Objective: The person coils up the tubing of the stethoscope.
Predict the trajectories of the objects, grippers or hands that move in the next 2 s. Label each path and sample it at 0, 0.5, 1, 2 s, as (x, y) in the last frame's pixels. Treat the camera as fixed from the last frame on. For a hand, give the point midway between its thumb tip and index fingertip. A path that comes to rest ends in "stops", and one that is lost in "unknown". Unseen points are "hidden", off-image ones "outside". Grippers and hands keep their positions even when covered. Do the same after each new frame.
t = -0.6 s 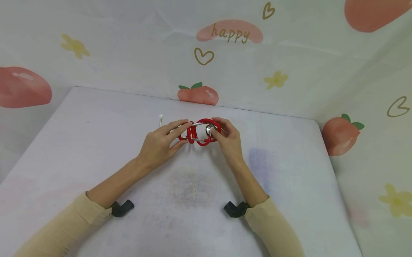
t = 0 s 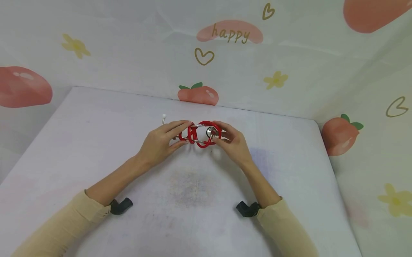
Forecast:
red stethoscope: (198, 133) (202, 138) (209, 140) (209, 140)
right hand: (211, 130) (214, 139) (220, 140) (221, 140)

